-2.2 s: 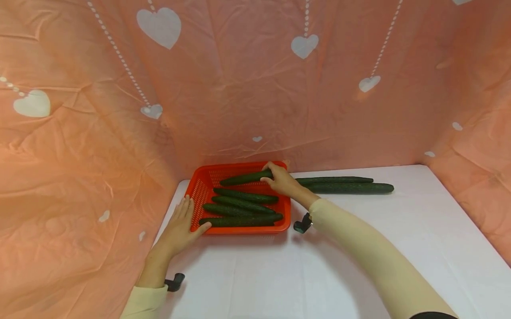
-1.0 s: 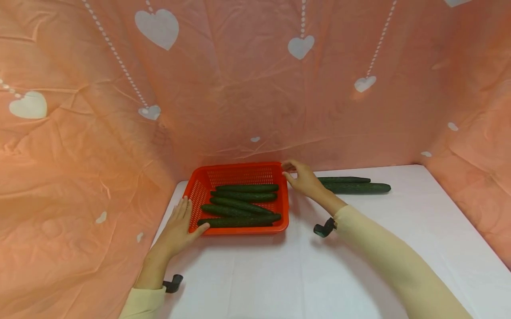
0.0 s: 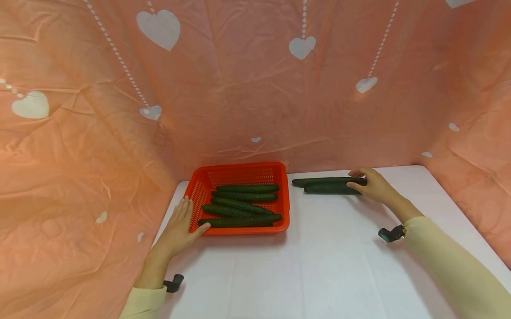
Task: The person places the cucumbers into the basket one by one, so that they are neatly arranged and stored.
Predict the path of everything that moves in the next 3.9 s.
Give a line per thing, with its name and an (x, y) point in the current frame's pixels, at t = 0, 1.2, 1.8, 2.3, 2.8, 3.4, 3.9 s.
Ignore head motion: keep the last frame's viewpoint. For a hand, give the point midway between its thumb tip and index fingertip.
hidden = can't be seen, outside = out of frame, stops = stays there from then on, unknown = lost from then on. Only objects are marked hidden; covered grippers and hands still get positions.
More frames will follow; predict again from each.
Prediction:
long thick green cucumber: (346, 189) (347, 191) (349, 189) (343, 181) (312, 173) (275, 182) (250, 195)
right hand: (345, 180) (369, 193) (371, 192) (366, 185) (336, 176) (296, 183) (270, 194)

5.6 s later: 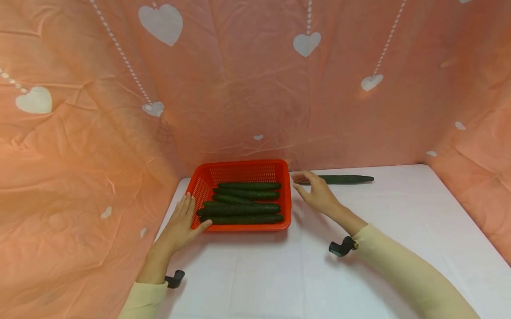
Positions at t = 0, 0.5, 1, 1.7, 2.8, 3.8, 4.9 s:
long slender green cucumber: (335, 179) (335, 179) (335, 179) (333, 182) (335, 168) (273, 178) (239, 197)
right hand: (290, 182) (326, 175) (338, 177) (349, 183) (354, 172) (291, 179) (252, 192)

